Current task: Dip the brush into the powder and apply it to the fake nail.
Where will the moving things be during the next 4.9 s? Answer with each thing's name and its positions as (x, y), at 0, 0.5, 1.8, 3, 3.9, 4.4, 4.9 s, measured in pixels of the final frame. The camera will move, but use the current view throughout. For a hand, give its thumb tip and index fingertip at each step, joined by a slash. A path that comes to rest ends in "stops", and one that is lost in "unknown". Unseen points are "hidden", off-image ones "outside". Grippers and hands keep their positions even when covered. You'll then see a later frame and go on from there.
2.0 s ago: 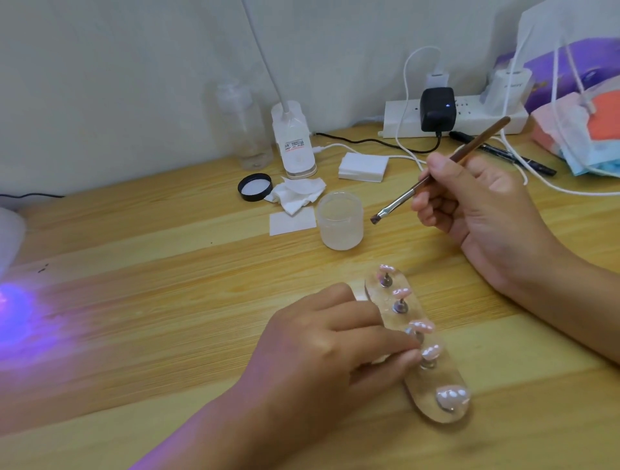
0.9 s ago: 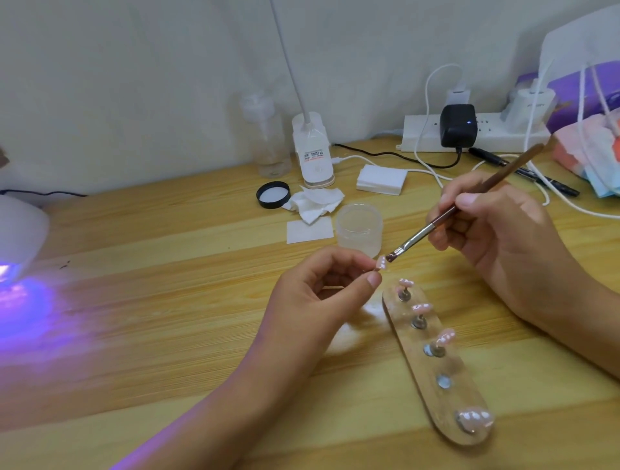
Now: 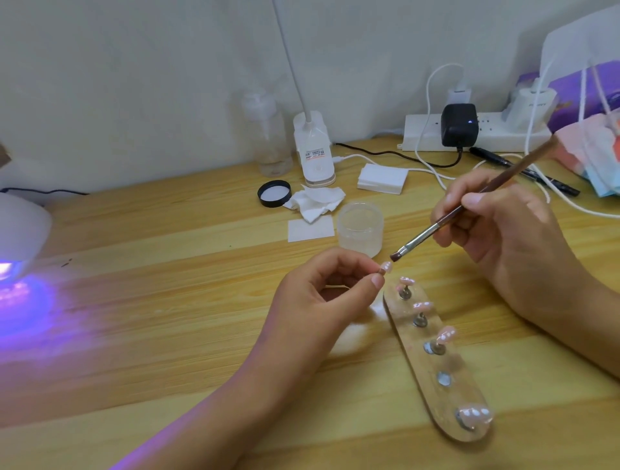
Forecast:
brown-handled nail brush: (475, 199) (470, 206) (462, 197) (471, 202) (466, 210) (464, 204) (471, 201)
left hand: (382, 279)/(388, 279) (381, 286)/(385, 288) (385, 288)/(383, 287) (378, 274)/(379, 268) (381, 283)/(383, 279) (387, 273)/(386, 267) (381, 274)/(380, 268)
right hand: (460, 203)/(448, 207) (451, 212)/(443, 216) (451, 190)/(439, 204) (460, 207)/(448, 211) (446, 211)/(447, 218) (446, 208)/(443, 213) (456, 200)/(451, 207)

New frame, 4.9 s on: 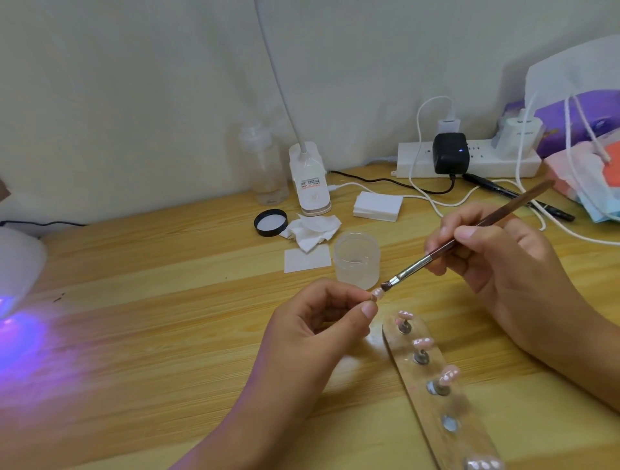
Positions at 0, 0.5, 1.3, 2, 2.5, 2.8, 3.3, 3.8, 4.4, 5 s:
brown-handled nail brush: (466, 235) (461, 238) (470, 226) (485, 208) (479, 217) (476, 235) (463, 254) (469, 229) (481, 211) (455, 238)
small frosted jar: (356, 260) (356, 260) (356, 260) (356, 260) (356, 260) (357, 260) (379, 261) (363, 257) (354, 260) (354, 260)
pink fake nail on metal peg: (377, 294) (372, 296) (458, 418) stops
large pink fake nail on metal peg: (483, 465) (483, 465) (483, 465) (403, 349) (352, 275) (324, 258) (338, 265) (334, 264) (348, 272) (378, 293)
left hand: (378, 311)/(377, 304) (379, 306)/(377, 305) (457, 406)/(437, 402) unknown
right hand: (451, 233)/(446, 241) (443, 236)/(439, 244) (453, 221)/(444, 227) (456, 207)/(441, 207) (455, 225)/(429, 220) (446, 239)/(418, 244) (432, 255)/(406, 269) (437, 240)/(417, 248) (474, 213)/(448, 213) (446, 242)/(438, 244)

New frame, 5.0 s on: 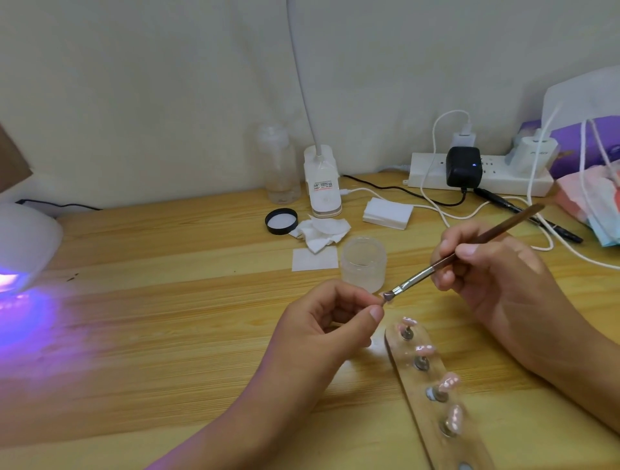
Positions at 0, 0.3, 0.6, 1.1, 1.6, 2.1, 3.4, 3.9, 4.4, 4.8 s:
brown-handled nail brush: (464, 250) (475, 249) (482, 238) (461, 254) (468, 255) (477, 236) (474, 251) (472, 229) (464, 252) (470, 242)
large pink fake nail on metal peg: (385, 298) (385, 298) (388, 299) (396, 318) (395, 318) (396, 307) (392, 312) (391, 301) (388, 302) (386, 304)
left hand: (380, 311)/(386, 314) (379, 311)/(383, 317) (385, 310)/(390, 313) (388, 324)/(397, 327) (387, 323)/(393, 328) (392, 313)/(396, 308) (386, 316)/(391, 315) (384, 310)/(388, 306) (382, 309)/(390, 312) (386, 309)/(392, 315)
right hand: (455, 254)/(447, 255) (457, 258)/(447, 259) (468, 239)/(464, 244) (453, 253)/(449, 262) (449, 264)/(446, 270) (466, 218)/(457, 241) (454, 256)/(448, 262) (454, 235)/(442, 223) (454, 252)/(449, 257) (455, 244)/(446, 248)

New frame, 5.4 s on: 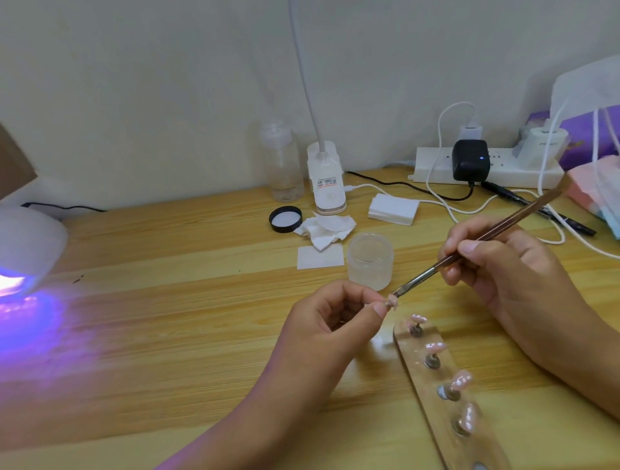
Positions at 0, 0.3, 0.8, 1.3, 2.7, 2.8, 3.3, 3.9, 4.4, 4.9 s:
brown-handled nail brush: (480, 240) (474, 245) (465, 250) (487, 233) (476, 242) (473, 244) (484, 235) (480, 241) (478, 242) (495, 235)
large pink fake nail on metal peg: (391, 301) (394, 307) (394, 310) (394, 295) (381, 291) (382, 292) (398, 301) (400, 306) (398, 303) (393, 291)
right hand: (457, 248)/(450, 253) (466, 246)/(461, 251) (450, 251)/(447, 257) (474, 235)/(472, 236) (467, 242)/(455, 244) (464, 246)/(450, 247) (471, 233)/(466, 236) (468, 238)/(464, 243) (465, 237)/(463, 245) (485, 236)/(471, 238)

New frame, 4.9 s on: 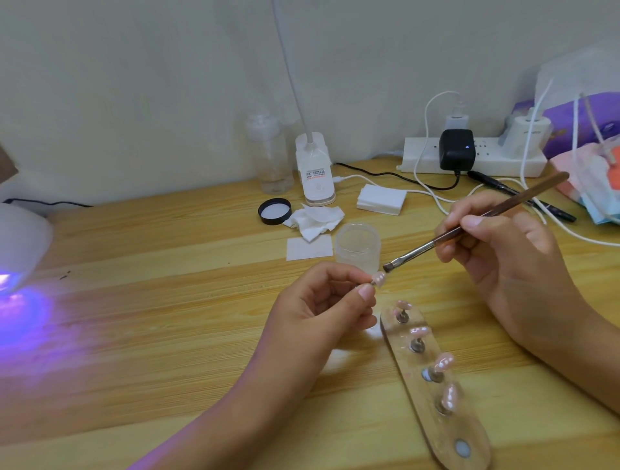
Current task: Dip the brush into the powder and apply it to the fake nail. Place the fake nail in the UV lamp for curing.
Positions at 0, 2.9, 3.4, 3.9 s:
brown-handled nail brush: (476, 221) (417, 266) (417, 266) hidden
wooden nail stand: (433, 389) hidden hidden outside
pink fake nail on metal peg: (448, 399) hidden hidden outside
pink fake nail on metal peg: (441, 365) hidden hidden outside

